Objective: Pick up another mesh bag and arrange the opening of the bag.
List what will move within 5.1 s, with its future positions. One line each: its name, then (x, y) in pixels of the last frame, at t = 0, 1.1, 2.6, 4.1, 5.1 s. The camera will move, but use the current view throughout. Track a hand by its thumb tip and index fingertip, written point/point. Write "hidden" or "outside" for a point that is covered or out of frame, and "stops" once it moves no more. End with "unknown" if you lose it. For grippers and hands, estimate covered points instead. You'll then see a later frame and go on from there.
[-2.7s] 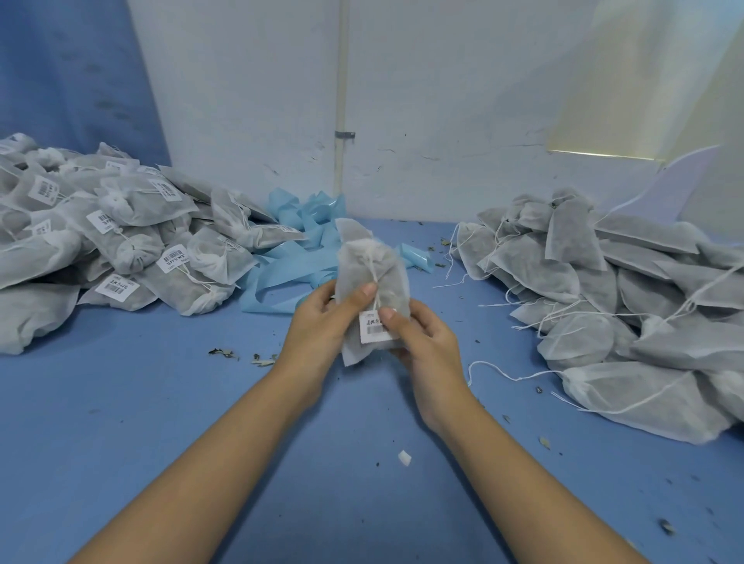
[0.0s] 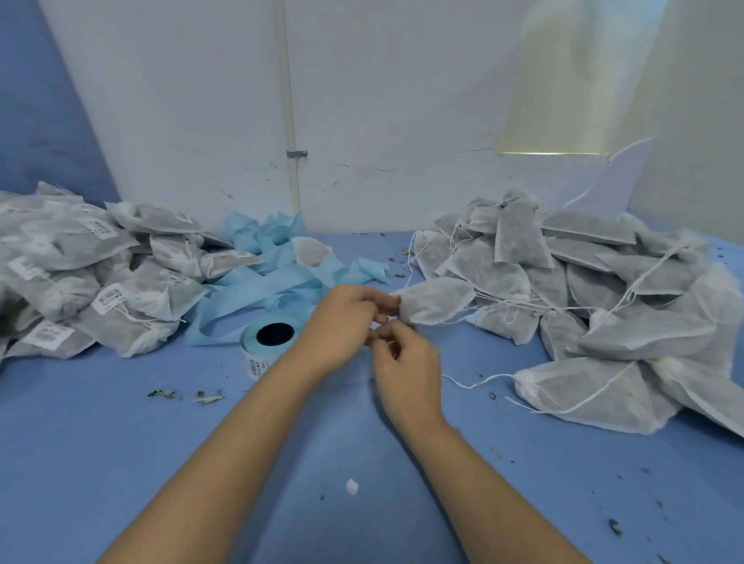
white mesh drawstring bag: (434, 301) (396, 310) (360, 319) (352, 329) (358, 323)
left hand: (370, 316)/(406, 311) (386, 353)/(394, 361) (352, 351)/(356, 357) (368, 350)/(371, 360) (337, 332)/(342, 338)
right hand: (383, 337)/(373, 341) (400, 311)/(392, 319) (372, 331)/(364, 332) (382, 329)/(379, 319) (351, 347)/(352, 352)

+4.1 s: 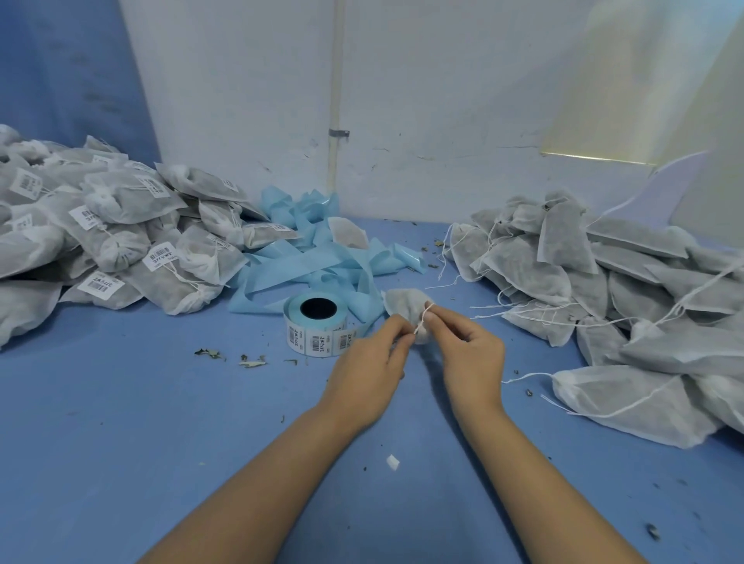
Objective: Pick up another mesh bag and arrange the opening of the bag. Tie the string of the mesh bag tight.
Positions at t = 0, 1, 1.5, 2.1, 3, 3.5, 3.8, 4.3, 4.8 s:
white mesh drawstring bag: (408, 309) (415, 304) (427, 308) (422, 313) (382, 302) (384, 298) (376, 297) (377, 295) (320, 321)
left hand: (413, 333)/(414, 343) (383, 313)/(389, 319) (397, 320)/(406, 326) (394, 322)/(400, 327) (350, 275)/(360, 265) (372, 298)/(368, 266) (390, 292)/(366, 275) (373, 281)/(366, 263) (304, 305)/(317, 276)
right hand: (426, 315)/(426, 304) (394, 328)/(397, 333) (413, 318)/(408, 321) (428, 312)/(430, 314) (401, 318)/(413, 320) (399, 321)/(408, 323) (393, 319)/(402, 322) (404, 312)/(406, 301) (360, 348)/(350, 302)

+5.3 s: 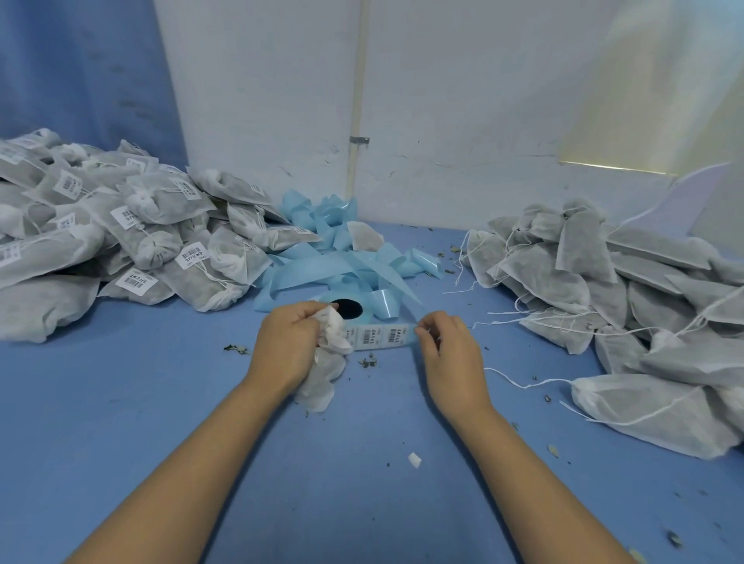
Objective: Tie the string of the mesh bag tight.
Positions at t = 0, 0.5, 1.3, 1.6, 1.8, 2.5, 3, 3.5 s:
white mesh drawstring bag: (324, 358) (362, 374) (385, 379) (384, 377) (380, 371) (364, 294) (362, 290) (394, 303)
barcode label roll with blue backing: (350, 321) (325, 313) (325, 315) (324, 316) (313, 318) stops
white barcode label: hidden hidden hidden (410, 327) (436, 318) (395, 298) (384, 307) (401, 327)
left hand: (309, 327)/(343, 308) (364, 331)/(386, 327) (384, 352)/(415, 340) (374, 353)/(408, 339) (370, 349)/(403, 338) (369, 284)/(356, 261) (369, 280)/(362, 267) (408, 293)/(389, 275)
right hand: (421, 327)/(417, 331) (444, 324)/(435, 326) (413, 327)/(405, 321) (418, 325)/(412, 325) (454, 320)/(449, 316) (411, 319)/(408, 307) (390, 331)/(385, 323) (399, 318)/(401, 306)

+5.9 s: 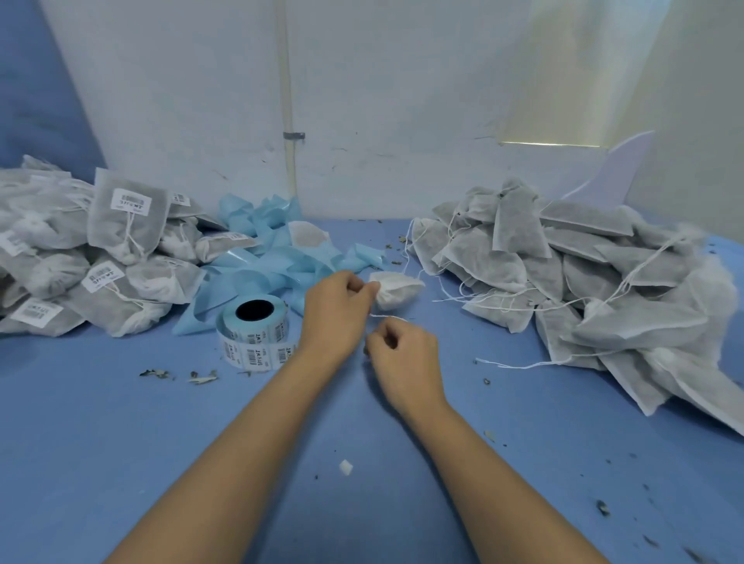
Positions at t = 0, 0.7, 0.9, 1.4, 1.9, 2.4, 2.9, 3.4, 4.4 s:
white mesh drawstring bag: (395, 290) (387, 302) (387, 299) (383, 294) (356, 295) (361, 308) (362, 318) (363, 309) (362, 310)
left hand: (373, 279)/(367, 297) (367, 343)/(384, 317) (369, 348)/(388, 320) (359, 328)/(359, 335) (372, 317)/(379, 311) (382, 326)/(387, 323) (357, 311)/(364, 319) (363, 315)/(372, 316) (367, 317)/(375, 321)
right hand: (375, 335)/(378, 356) (382, 322)/(376, 319) (389, 319)/(382, 315) (401, 316)/(393, 328) (401, 336)/(390, 304) (399, 316)/(388, 297) (375, 320)/(372, 315) (370, 328)/(372, 329) (394, 312)/(390, 314)

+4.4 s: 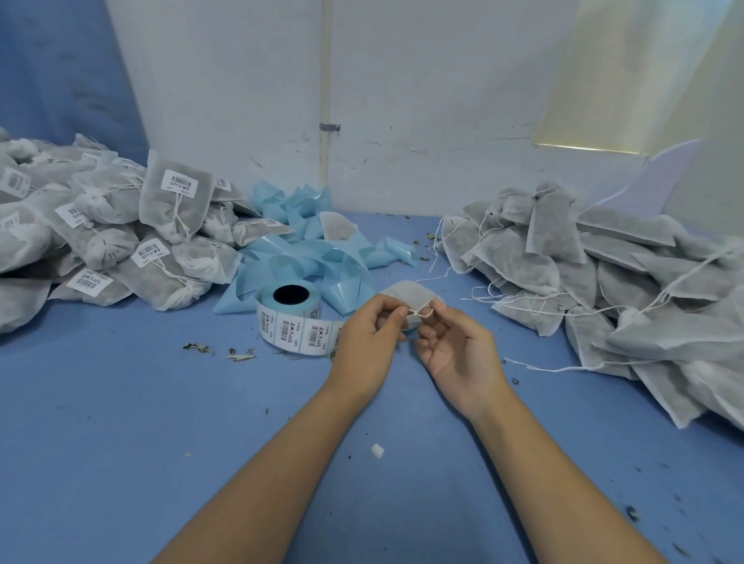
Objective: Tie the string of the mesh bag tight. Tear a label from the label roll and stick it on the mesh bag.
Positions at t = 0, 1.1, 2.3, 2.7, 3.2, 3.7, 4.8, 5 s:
white mesh drawstring bag: (409, 299) (415, 293) (377, 273) (355, 261) (331, 314) (321, 342) (323, 344) (328, 333)
white barcode label: hidden hidden hidden hidden hidden hidden (384, 306) (400, 296)
left hand: (401, 309)/(409, 313) (400, 288)/(408, 274) (393, 281)/(361, 266) (357, 257)/(346, 247) (328, 304)/(328, 289) (310, 333)/(305, 337) (312, 334)/(320, 331) (322, 320)/(330, 313)
right hand: (430, 306)/(426, 307) (459, 302)/(453, 299) (399, 300)/(409, 307) (382, 328)/(382, 316) (355, 325)/(353, 331) (379, 316)/(382, 287) (396, 304)/(391, 299) (417, 295)/(410, 289)

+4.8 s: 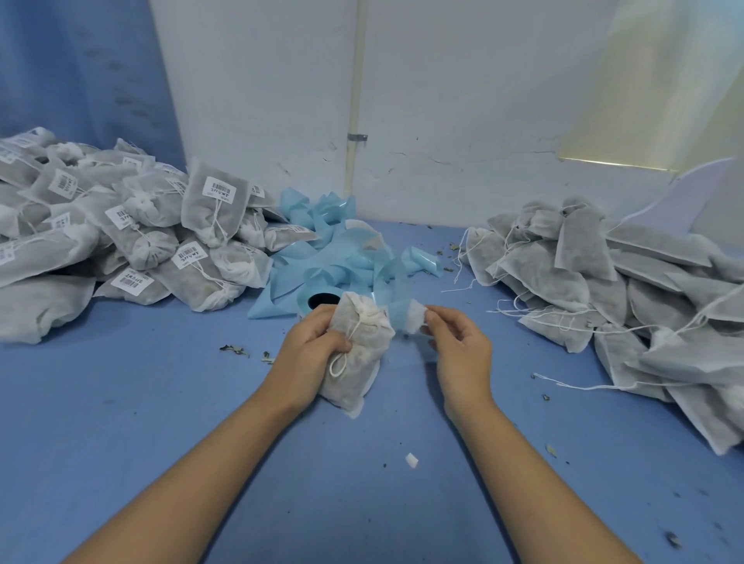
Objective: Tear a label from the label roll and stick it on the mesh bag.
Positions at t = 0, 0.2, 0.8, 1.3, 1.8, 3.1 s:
white mesh drawstring bag: (357, 351) (363, 341) (334, 274) (339, 278) (374, 289) hidden
white barcode label: (415, 316) (432, 307) (375, 293) (363, 307) (376, 326) hidden
left hand: (348, 342)/(353, 339) (358, 328)/(366, 321) (344, 273)/(317, 251) (348, 274)/(326, 265) (381, 286)/(377, 281) (322, 284)/(341, 278)
right hand: (427, 315)/(423, 310) (449, 307)/(443, 301) (389, 314)/(386, 302) (374, 327)/(366, 316) (378, 313)/(381, 305) (395, 320)/(388, 321)

